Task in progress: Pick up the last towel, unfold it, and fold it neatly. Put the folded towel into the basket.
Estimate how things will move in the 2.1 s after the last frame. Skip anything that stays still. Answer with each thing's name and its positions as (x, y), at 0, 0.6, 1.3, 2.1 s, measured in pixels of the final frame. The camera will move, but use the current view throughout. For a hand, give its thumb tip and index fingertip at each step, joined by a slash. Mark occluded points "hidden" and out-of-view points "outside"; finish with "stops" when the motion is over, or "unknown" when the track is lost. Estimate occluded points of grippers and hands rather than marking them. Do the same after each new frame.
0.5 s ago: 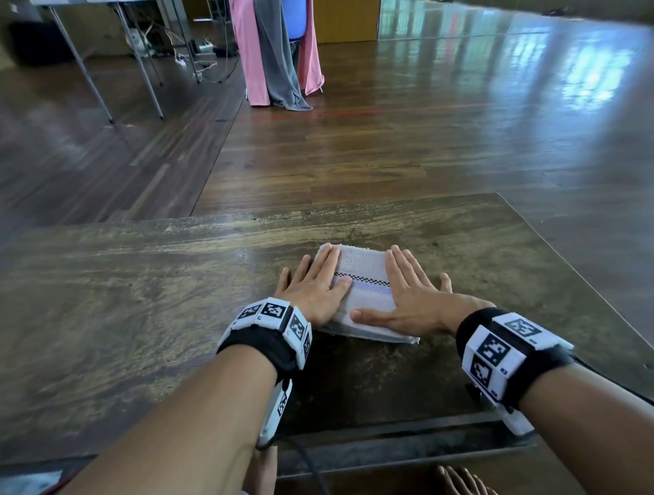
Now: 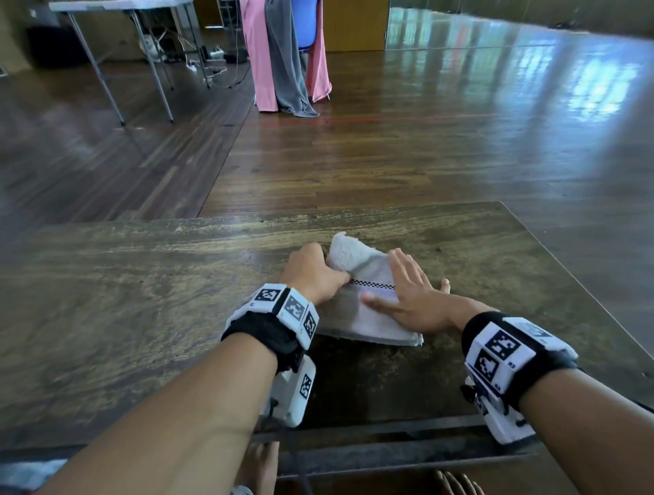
folded white towel with checkered stripe: (366, 293) (40, 233) outside outside
left hand: (350, 273)/(329, 267) outside/(10, 208) outside outside
right hand: (360, 293)/(390, 250) (105, 211)/(191, 167) outside outside

